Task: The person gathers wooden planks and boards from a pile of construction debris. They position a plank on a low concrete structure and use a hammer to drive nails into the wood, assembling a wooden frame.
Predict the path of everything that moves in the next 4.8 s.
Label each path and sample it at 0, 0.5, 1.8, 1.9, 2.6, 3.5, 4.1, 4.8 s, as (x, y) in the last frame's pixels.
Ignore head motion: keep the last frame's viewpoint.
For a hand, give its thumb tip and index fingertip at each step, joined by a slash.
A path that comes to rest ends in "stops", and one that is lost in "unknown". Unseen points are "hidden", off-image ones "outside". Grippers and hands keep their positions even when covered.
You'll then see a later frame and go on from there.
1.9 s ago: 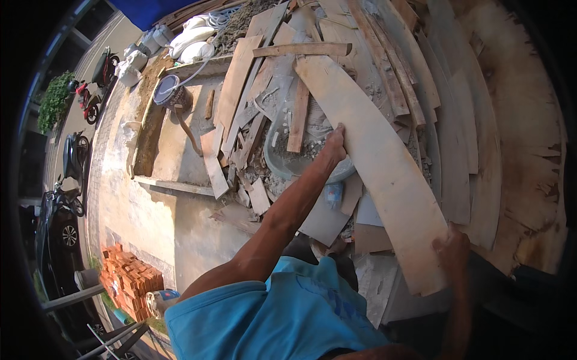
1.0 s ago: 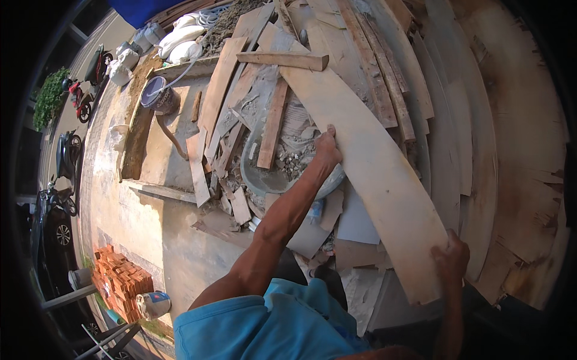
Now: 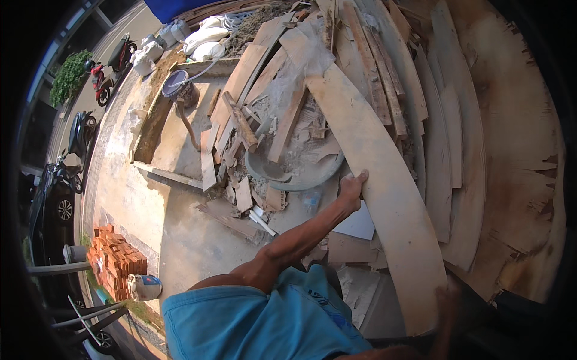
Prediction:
long pale plywood plank: (380, 166) (365, 176) (356, 176) (355, 178) (339, 180) (339, 185) (334, 172) (335, 173)
clear plastic sheet: (308, 54) (308, 54) (308, 54) (308, 54) (308, 54) (282, 72) (274, 52) (325, 47)
left hand: (366, 170)/(368, 170) (342, 171)/(346, 175) (331, 175)/(327, 177) (324, 169)/(320, 172) (291, 110)/(291, 112) (298, 87)/(296, 90) (294, 49)/(289, 47) (303, 131)/(308, 133)
right hand: (439, 289)/(442, 283) (412, 289)/(418, 285) (413, 295)/(414, 297) (411, 297)/(412, 298) (386, 310)/(390, 309) (383, 322)/(383, 324) (379, 317)/(377, 317) (390, 323)/(394, 321)

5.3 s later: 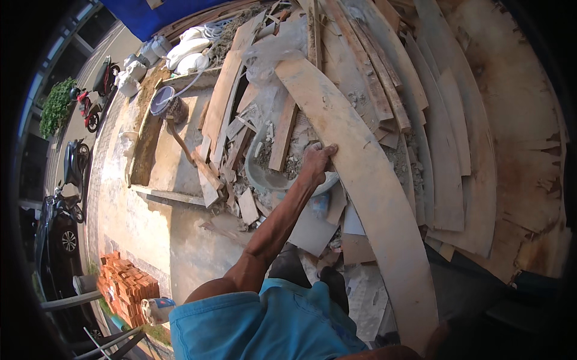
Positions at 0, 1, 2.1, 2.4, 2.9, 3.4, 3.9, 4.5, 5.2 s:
long pale plywood plank: (370, 180) (357, 183) (328, 149) (367, 129) (461, 152) (469, 167) (463, 152) (467, 148) (482, 171)
left hand: (336, 149)/(336, 148) (345, 130)/(340, 136) (240, 99)/(249, 90) (284, 77)/(300, 63) (427, 88)/(433, 86) (469, 80)/(463, 82) (462, 194)/(449, 182) (483, 202)/(467, 175) (488, 177)/(471, 154)
right hand: (443, 322)/(440, 323) (384, 324)/(387, 324) (443, 287)/(448, 287) (446, 321)/(457, 315) (427, 351)/(435, 351) (429, 335)/(432, 334) (463, 250)/(467, 251) (470, 245)/(474, 242) (483, 237)/(493, 225)

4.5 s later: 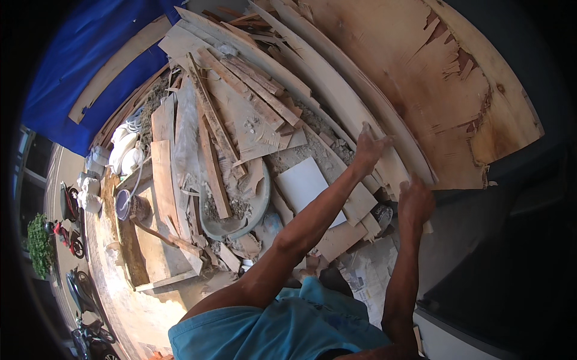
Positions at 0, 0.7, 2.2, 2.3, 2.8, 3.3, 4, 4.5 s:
long pale plywood plank: (347, 103) (372, 110) (382, 123) (382, 124) (364, 133) (341, 135) (337, 113) (338, 104)
left hand: (395, 137)/(370, 124) (388, 111)/(365, 103) (377, 104)/(383, 103) (376, 105)/(381, 102) (368, 115)/(369, 117) (345, 112)/(343, 112) (363, 129)/(355, 125) (366, 132)/(356, 124)
right hand: (409, 183)/(414, 177) (416, 167)/(417, 150) (441, 156)/(434, 146) (440, 155)/(434, 145) (443, 154)/(436, 146) (444, 157)/(438, 148) stops

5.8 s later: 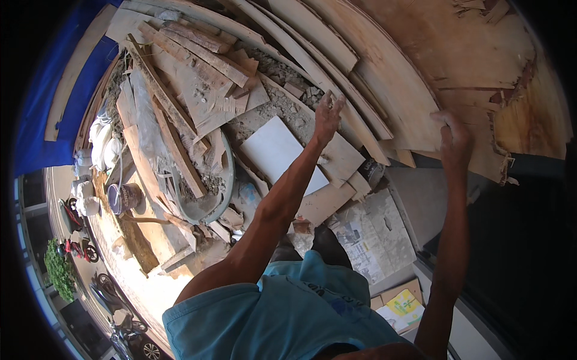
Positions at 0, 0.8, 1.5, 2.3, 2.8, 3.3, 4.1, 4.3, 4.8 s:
long pale plywood plank: (320, 76) (295, 64) stops
left hand: (342, 98)/(329, 92) (325, 155)/(325, 147) (223, 278)/(226, 280) (225, 278)/(228, 276) (233, 288)/(236, 286) (233, 289)/(236, 287) (238, 303)/(241, 302) (253, 314)/(256, 313) (294, 327)/(297, 324)
right hand: (446, 127)/(437, 115) (430, 135)/(418, 110) (428, 136)/(421, 103) (333, 227)/(328, 221) (333, 224)/(329, 218) (325, 233)/(320, 227) (331, 236)/(325, 232) (325, 229)/(320, 224) (355, 239)/(350, 237)

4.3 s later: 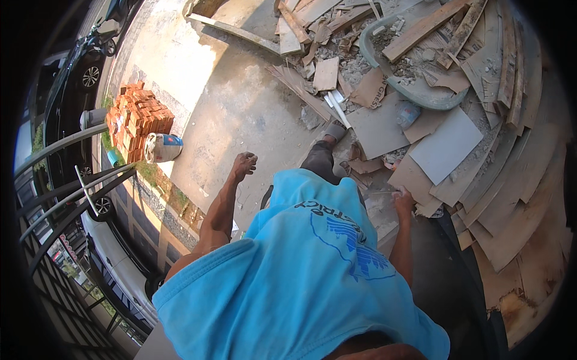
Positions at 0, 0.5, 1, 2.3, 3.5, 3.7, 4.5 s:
short thick wooden beam: (294, 22) (294, 22) (294, 22) (294, 22) (290, 20) (291, 21) (280, 21)
left hand: (256, 156)/(256, 157) (265, 208)/(265, 207) (240, 176)/(242, 174) (192, 115)/(194, 117) (170, 90)/(171, 95) (172, 86)/(174, 91) (186, 66)/(188, 68)
right hand: (396, 194)/(395, 187) (386, 221)/(384, 215) (413, 218)/(414, 213) (301, 63)/(303, 60) (308, 41)/(311, 38) (310, 42)/(314, 40) (285, 53)/(293, 56)

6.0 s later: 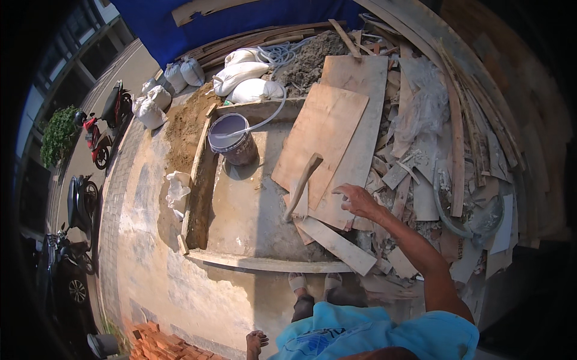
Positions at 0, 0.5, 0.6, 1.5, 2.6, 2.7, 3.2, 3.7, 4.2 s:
short pale plywood strip: (336, 244) (336, 244) (337, 244) (342, 258) (192, 321) (209, 333) (260, 359) stops
left hand: (260, 332)/(261, 332) (254, 330)/(254, 330) (253, 331)/(254, 330) (276, 321)/(274, 320) (214, 331)/(209, 331) (226, 346)/(223, 346) outside outside outside
right hand: (348, 204)/(339, 189) (370, 269)/(374, 256) (370, 269)/(375, 257) (374, 270)/(373, 269) (356, 211)/(365, 207) (357, 209)/(366, 207) (362, 203)/(369, 199) (364, 199)/(370, 200) (358, 197)/(362, 197)

